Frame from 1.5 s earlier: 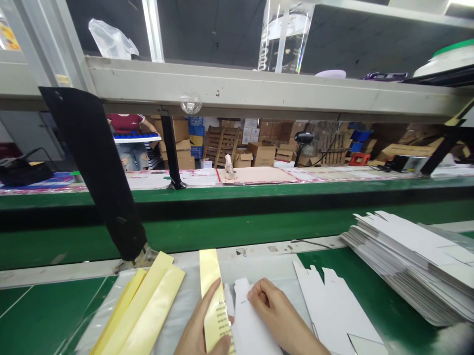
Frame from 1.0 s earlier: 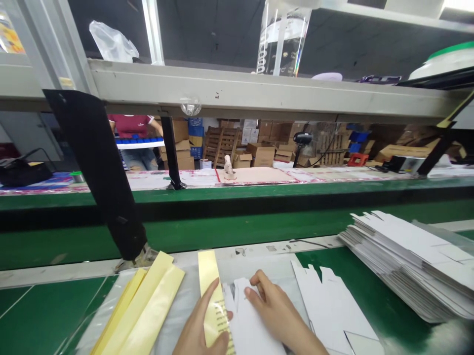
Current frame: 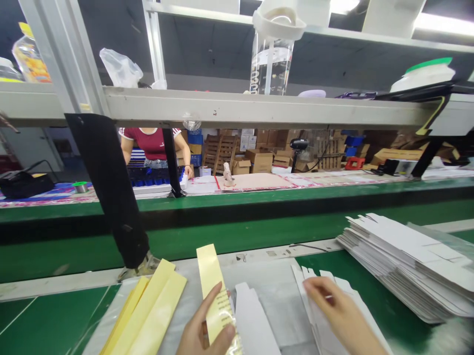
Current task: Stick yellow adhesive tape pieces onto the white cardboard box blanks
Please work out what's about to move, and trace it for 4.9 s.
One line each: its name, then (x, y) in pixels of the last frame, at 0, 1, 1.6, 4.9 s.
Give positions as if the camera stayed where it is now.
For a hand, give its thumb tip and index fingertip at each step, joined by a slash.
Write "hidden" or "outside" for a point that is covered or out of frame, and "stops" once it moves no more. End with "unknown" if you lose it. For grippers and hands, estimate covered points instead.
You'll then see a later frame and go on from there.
left hand: (228, 320)/(220, 285) (236, 340)/(227, 291) (229, 332)/(217, 289) unknown
right hand: (307, 288)/(305, 291) (238, 296)/(240, 310) (250, 288)/(258, 304) unknown

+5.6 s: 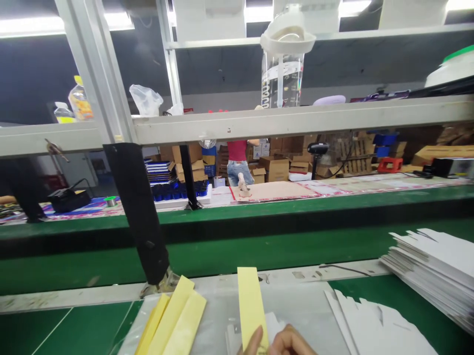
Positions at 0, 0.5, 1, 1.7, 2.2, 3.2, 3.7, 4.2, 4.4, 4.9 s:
white cardboard box blank: (273, 322) (273, 322) (273, 322) (273, 322) (273, 322) outside outside outside stops

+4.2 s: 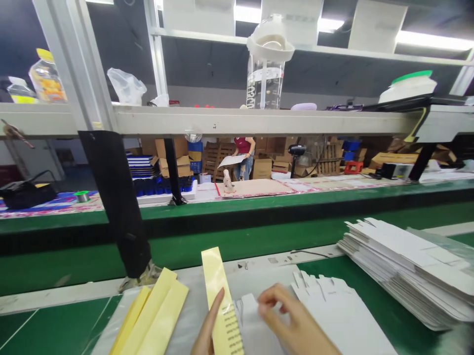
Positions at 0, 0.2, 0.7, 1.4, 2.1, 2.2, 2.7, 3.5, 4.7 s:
yellow sticker backing strip: (220, 300) (223, 300) (220, 310) (220, 311) (220, 314) (219, 310) (211, 305) (216, 301) (213, 308)
white cardboard box blank: (256, 331) (256, 331) (256, 331) (256, 331) (256, 331) (259, 337) (269, 328) (339, 323) (339, 323)
left hand: (240, 346)/(221, 290) (236, 337)/(227, 297) outside/(221, 300) (236, 354)/(221, 300) (239, 351)/(222, 298) (238, 342)/(218, 293) (229, 323)/(209, 285) (237, 346)/(219, 289) (226, 341)/(214, 293)
right hand: (267, 299)/(264, 306) (239, 308)/(238, 316) (257, 289)/(263, 305) (257, 298)/(262, 314) (259, 299)/(269, 316) (262, 292)/(273, 310) (282, 277)/(288, 294) (234, 303)/(235, 307) (250, 294)/(255, 308)

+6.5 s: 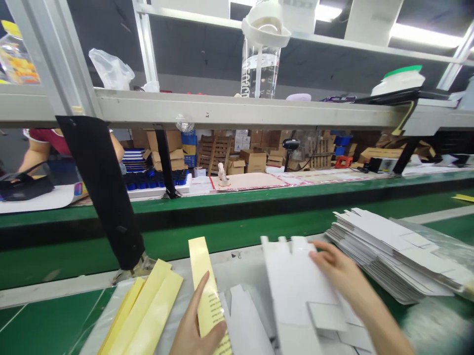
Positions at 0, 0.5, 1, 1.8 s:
yellow sticker backing strip: (206, 292) (214, 289) (216, 289) (208, 300)
white cardboard box blank: (306, 299) (327, 301) stops
left hand: (223, 315)/(208, 275) (229, 332)/(215, 279) (228, 339)/(218, 282) (215, 330)/(208, 282)
right hand: (309, 256)/(307, 250) (241, 293)/(238, 300) (233, 299)/(235, 314) (247, 290)/(249, 304)

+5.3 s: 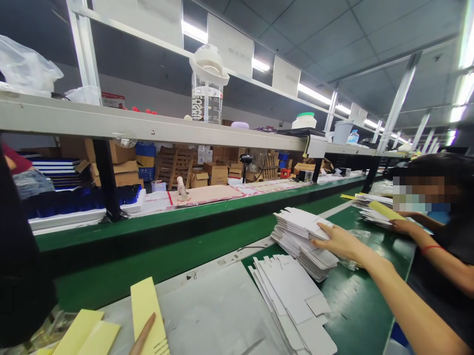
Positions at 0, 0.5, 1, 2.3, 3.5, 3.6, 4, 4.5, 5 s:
yellow sticker backing strip: hidden (135, 341) (129, 347) (124, 296) (143, 319) (143, 319) (140, 327) (148, 333) (148, 332)
bundle of white box blanks: (307, 226) (209, 310) (185, 333) (175, 332) hidden hidden (174, 349) stops
right hand: (315, 236)/(317, 224) outside/(230, 303) (204, 297)/(210, 288) (199, 319)/(198, 278) (165, 321)/(166, 332) (163, 323)/(165, 333) (189, 297)/(197, 311) (191, 305)/(201, 317) (194, 305)/(201, 317)

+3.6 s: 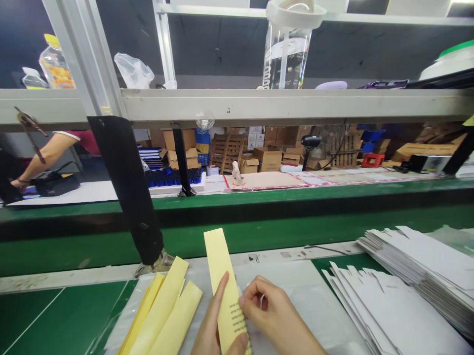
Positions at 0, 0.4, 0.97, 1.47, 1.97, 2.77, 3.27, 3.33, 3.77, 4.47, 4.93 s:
yellow sticker backing strip: (224, 286) (222, 291) (226, 297) (226, 297) (224, 299) (209, 289) (219, 287) (221, 287) (224, 288) (221, 293) (224, 297)
white cardboard box blank: hidden (266, 327) (266, 327) (266, 327) (266, 327) (261, 319) (400, 314) (406, 326) (396, 316) stops
left hand: (243, 324)/(227, 277) (244, 320)/(220, 278) (246, 326)/(222, 285) (247, 328)/(223, 286) (247, 327)/(223, 285) (228, 301)/(205, 271) unknown
right hand: (242, 298)/(245, 308) (263, 282)/(271, 299) (264, 290)/(275, 306) (265, 291)/(274, 306) (267, 292)/(272, 294) (270, 302)/(266, 284) (399, 269)/(393, 262) (403, 276)/(407, 274) (248, 306)/(249, 317) (262, 281)/(267, 296) (260, 289)/(265, 304)

